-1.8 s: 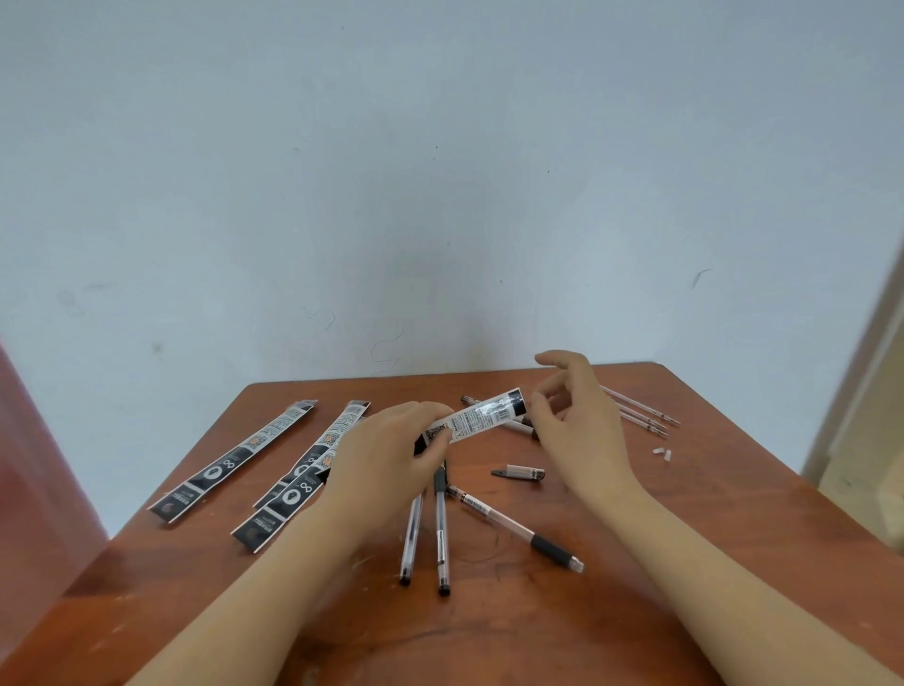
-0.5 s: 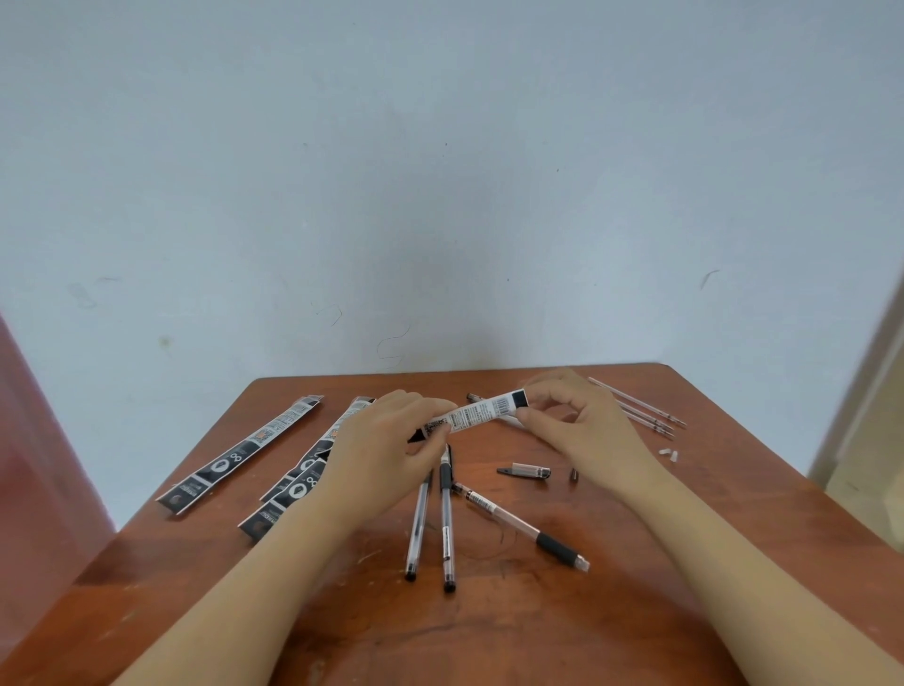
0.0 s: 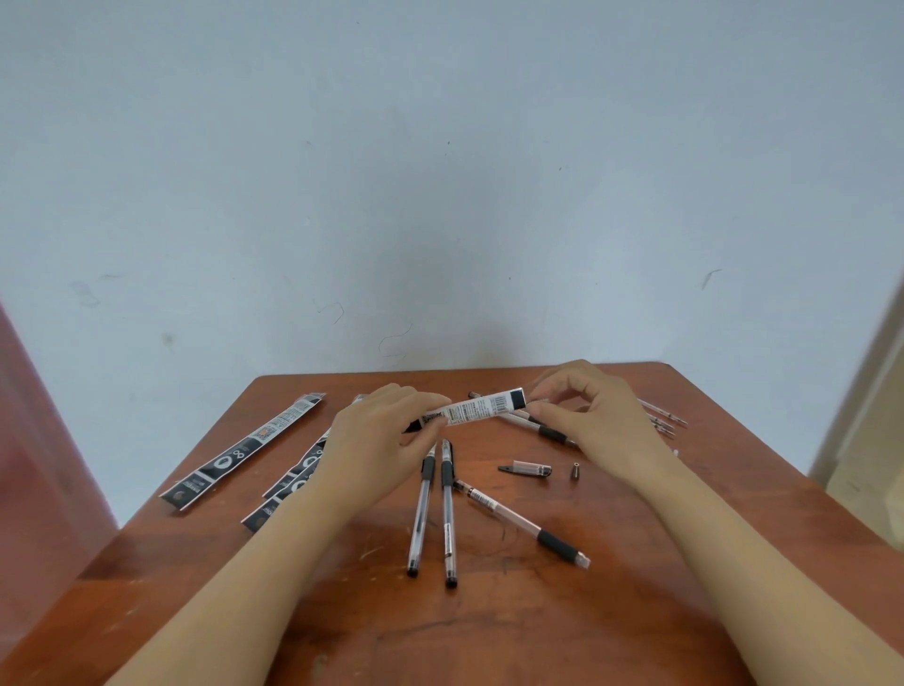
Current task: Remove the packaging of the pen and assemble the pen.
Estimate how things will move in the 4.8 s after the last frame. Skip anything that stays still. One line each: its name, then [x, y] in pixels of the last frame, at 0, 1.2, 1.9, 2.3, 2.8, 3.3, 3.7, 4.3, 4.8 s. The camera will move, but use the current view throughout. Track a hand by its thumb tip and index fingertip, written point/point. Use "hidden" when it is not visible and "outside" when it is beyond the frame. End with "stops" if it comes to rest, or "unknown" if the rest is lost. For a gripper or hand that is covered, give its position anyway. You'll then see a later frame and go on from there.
black and white refill wrapper: [449, 414] [236, 444] stops
black ink refill: hidden [519, 388] [493, 411] [481, 423] [479, 421] [479, 420] [419, 398] [461, 422] [465, 424]
left hand: [442, 414]/[452, 401] [254, 434]/[268, 431] [456, 416]/[453, 398] [457, 433]/[477, 417] [453, 417]/[477, 398] [442, 415]/[483, 399] [407, 393]/[428, 385] [447, 416]/[470, 399] [452, 421]/[475, 402]
right hand: [519, 403]/[529, 402] [570, 371]/[576, 382] [541, 387]/[549, 398] [520, 395]/[526, 414] [520, 390]/[526, 417] [527, 390]/[533, 413] [646, 355]/[656, 380] [705, 445]/[714, 447] [678, 456]/[689, 460]

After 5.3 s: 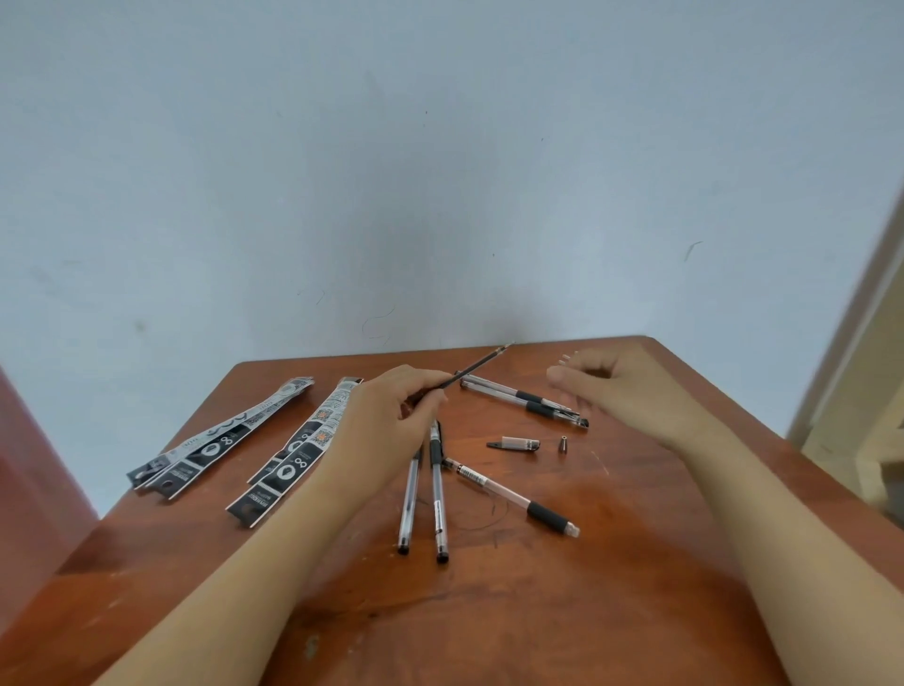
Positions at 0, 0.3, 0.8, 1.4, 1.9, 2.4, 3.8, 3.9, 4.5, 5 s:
black ink refill: [449, 380] [490, 398] [568, 362] [565, 367] [589, 344] [597, 334] [522, 366] [513, 369] hidden hidden
clear pen with black grip: [511, 496] [511, 496] [511, 496] [513, 498] [507, 511] [457, 423] [455, 422] [451, 420] stops
metal pen nose cone: [562, 444] [562, 444] [562, 444] [562, 444] [562, 444] [562, 444] [562, 444] [562, 444] [562, 445] [554, 412]
left hand: [441, 387]/[459, 369] [471, 406]/[497, 409] [485, 431]/[502, 423] [519, 484]/[540, 476] [524, 518]/[540, 505] [483, 410]/[511, 400] [474, 404]/[507, 391] [470, 401]/[503, 385] [469, 406]/[489, 383] [469, 406]/[487, 381]
right hand: [543, 368]/[554, 397] [497, 382]/[490, 382] [595, 317]/[586, 329] [589, 327]/[574, 331] [614, 309]/[601, 309] [627, 297]/[619, 304] [523, 360]/[516, 358] [524, 364]/[517, 355] [538, 427]/[535, 413] [557, 436]/[543, 431]

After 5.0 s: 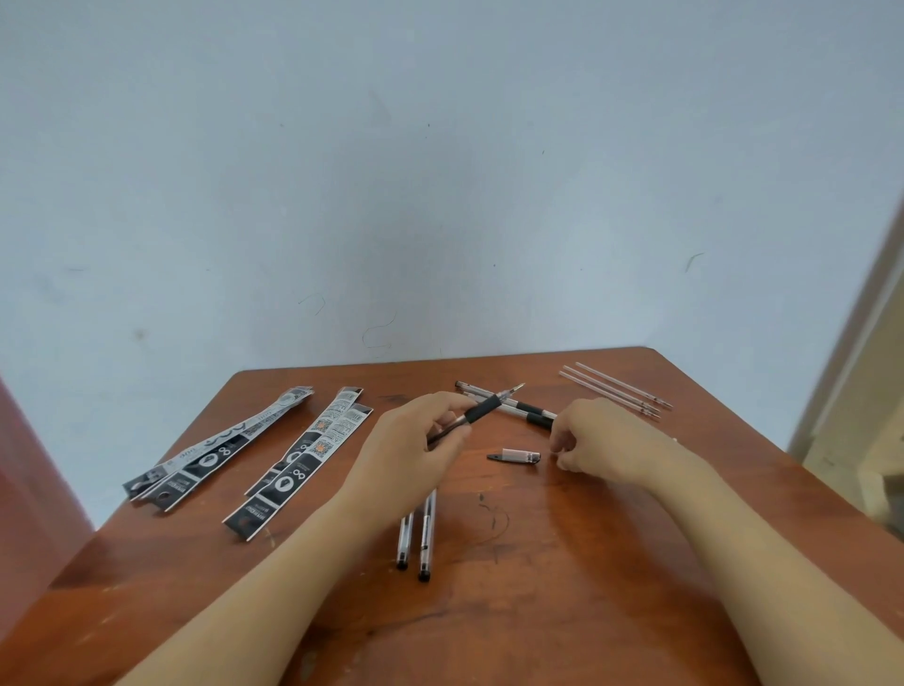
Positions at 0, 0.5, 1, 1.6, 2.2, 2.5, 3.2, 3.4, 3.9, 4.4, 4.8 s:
clear pen with black grip: [446, 430] [447, 432] [446, 429] [451, 438] [449, 435] [448, 431] [446, 439] [443, 439] [440, 428] [400, 419] [409, 430]
metal pen nose cone: [555, 425] [546, 389] [536, 388] [517, 417] [521, 411] [517, 412] [515, 426] [513, 432] [515, 429] [471, 407] [481, 422]
clear pen cap with black clip: [516, 457] [516, 457] [516, 457] [516, 457] [516, 457] [516, 457] [516, 457] [516, 457] [516, 457] [512, 456] [523, 419]
left hand: [470, 418]/[488, 393] [469, 422]/[487, 394] [468, 422]/[484, 395] [473, 433]/[498, 404] [473, 430]/[495, 402] [469, 428]/[493, 399] [475, 433]/[489, 403] [466, 435]/[484, 424] [430, 418]/[480, 406] [415, 424]/[428, 409] [433, 414]/[447, 392]
right hand: [558, 449]/[544, 443] [545, 383]/[536, 384] [528, 391]/[528, 383] [512, 419]/[511, 410] [517, 411]/[515, 387] [512, 405]/[519, 423] [506, 415]/[515, 435] [502, 418]/[529, 457] [493, 419]/[520, 455] [511, 450]/[512, 434] [527, 415]/[516, 407]

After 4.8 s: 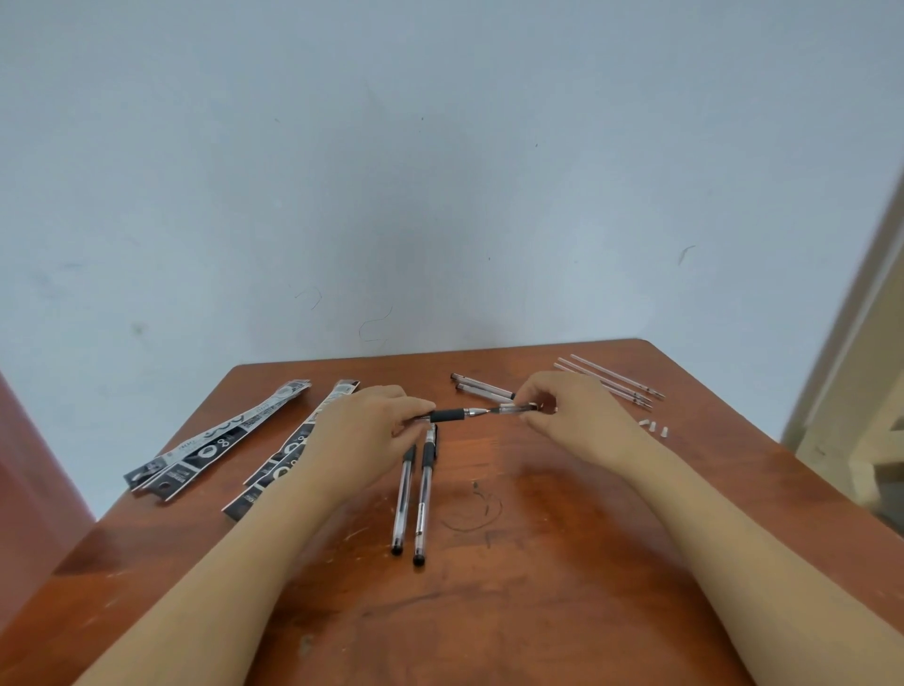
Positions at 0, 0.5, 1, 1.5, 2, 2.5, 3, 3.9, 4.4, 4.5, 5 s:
black and white refill wrapper: [215, 431] [215, 431] [215, 431] [215, 431] [206, 436] [196, 434] [195, 434] [206, 431] stops
clear pen with black grip: [404, 420] [412, 422] [424, 427] [359, 382] [252, 415] [256, 425] [260, 422] [360, 425] [370, 457] stops
clear pen cap with black clip: [517, 409] [500, 414] [484, 423] [416, 360] [299, 385] [302, 398] [302, 396] [397, 394] [398, 414] [399, 413] hidden
left hand: [428, 404]/[442, 383] [436, 415]/[451, 395] [439, 426]/[452, 408] [368, 373]/[379, 358] [252, 411]/[267, 403] [257, 420]/[267, 408] [270, 405]/[278, 397] [371, 408]/[381, 382] [388, 424]/[390, 406] [385, 415]/[387, 402] [404, 394]/[413, 389]
right hand: [520, 404]/[509, 397] [497, 410]/[485, 402] [490, 417]/[476, 418] [482, 415]/[478, 375] [472, 441]/[468, 422] [471, 442]/[468, 424] [472, 441]/[468, 423] [469, 441]/[459, 411] [506, 406]/[501, 390] [529, 401]/[526, 391] [539, 408]/[535, 401]

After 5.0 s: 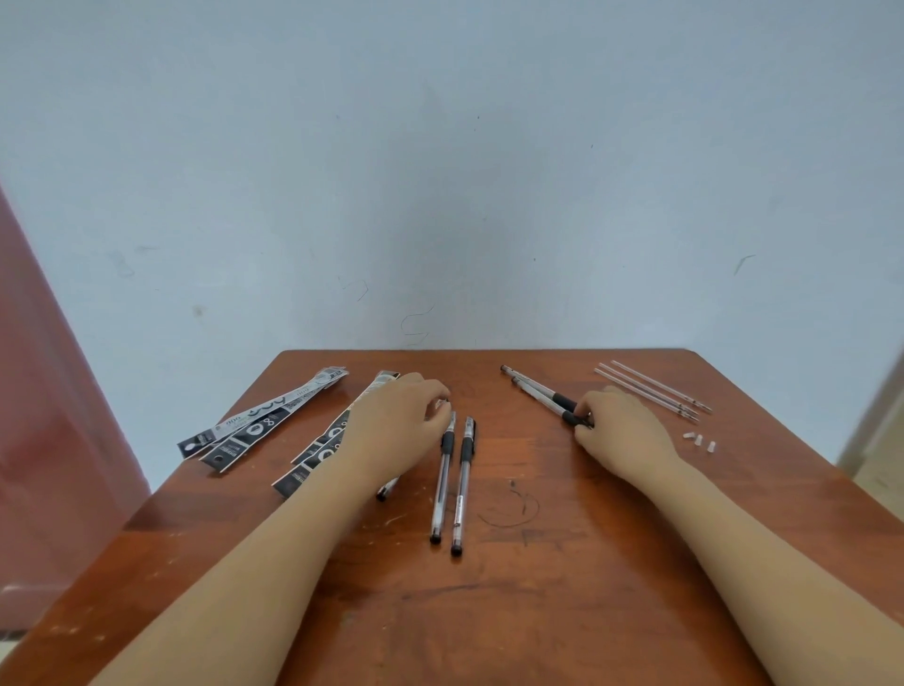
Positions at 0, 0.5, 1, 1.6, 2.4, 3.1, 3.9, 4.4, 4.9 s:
clear pen with black grip: [558, 410] [487, 408] [486, 407] [413, 366] [453, 410] [469, 410] [479, 415] [477, 422] [469, 432]
clear pen cap with black clip: hidden [538, 413] [539, 407] [542, 423] [546, 440] stops
metal pen nose cone: hidden hidden hidden [473, 333] [512, 390] [529, 394] [542, 404] [540, 412] [531, 423]
left hand: [447, 388]/[455, 384] [485, 405]/[479, 403] [492, 406]/[482, 414] [430, 361]/[441, 371] [464, 403]/[468, 406] [481, 403]/[484, 402] [495, 411]/[499, 414] [487, 420]/[500, 428] [483, 432]/[500, 447]
right hand: [580, 412]/[575, 405] [525, 400]/[516, 402] [530, 402]/[527, 407] [627, 361]/[626, 373] [532, 431]/[523, 420] [526, 394]/[528, 413] [533, 385]/[531, 420] [532, 396]/[530, 427] [523, 404]/[532, 439]

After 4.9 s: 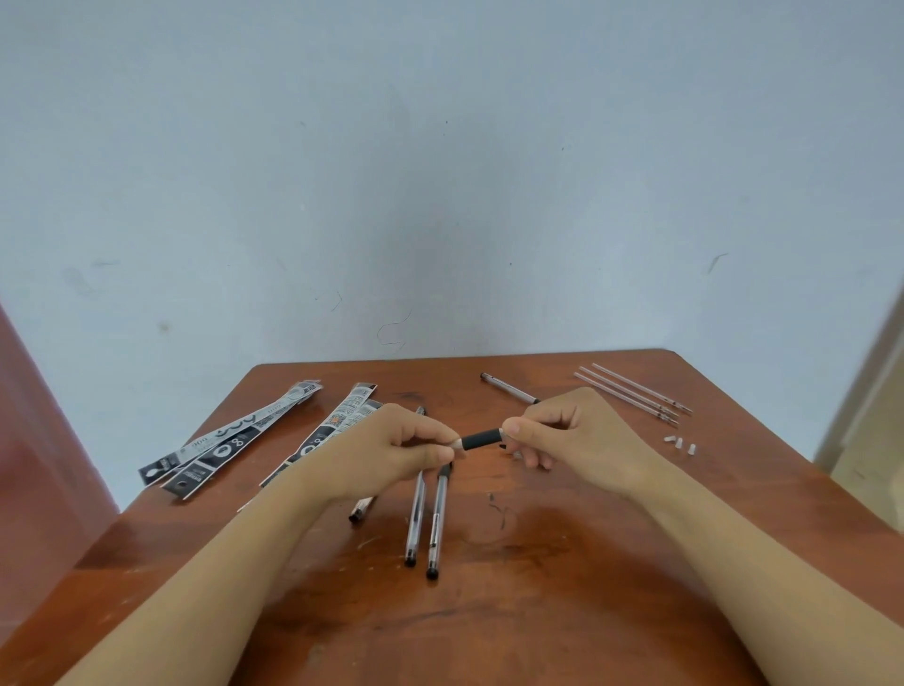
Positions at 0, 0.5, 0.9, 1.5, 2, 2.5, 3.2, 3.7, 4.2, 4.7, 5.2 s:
clear pen with black grip: [441, 448] [463, 425] [451, 433] [449, 436] [449, 438] [447, 438] [412, 413] [418, 415] [437, 424] [433, 419] [365, 371]
metal pen nose cone: [506, 434] [527, 405] [523, 411] [517, 419] [518, 423] [518, 422] [511, 471] [519, 485] stops
empty clear refill: hidden hidden hidden hidden hidden hidden [476, 386] [487, 392] [513, 413] [503, 419] [498, 364]
left hand: [458, 445]/[476, 461] [483, 419]/[481, 452] [470, 430]/[487, 446] [464, 431]/[475, 450] [463, 436]/[476, 453] [463, 435]/[475, 444] [425, 406]/[437, 405] [433, 408]/[442, 403] [450, 423]/[460, 417] [444, 416]/[457, 403] [377, 375]/[385, 362]
right hand: [498, 415]/[508, 452] [518, 374]/[551, 431] [503, 401]/[506, 427] [507, 401]/[506, 406] [504, 406]/[504, 418] [512, 416]/[513, 413] [505, 466]/[498, 461] [503, 474]/[492, 464] [506, 407]/[496, 387] [498, 415]/[491, 419] [556, 361]/[553, 367]

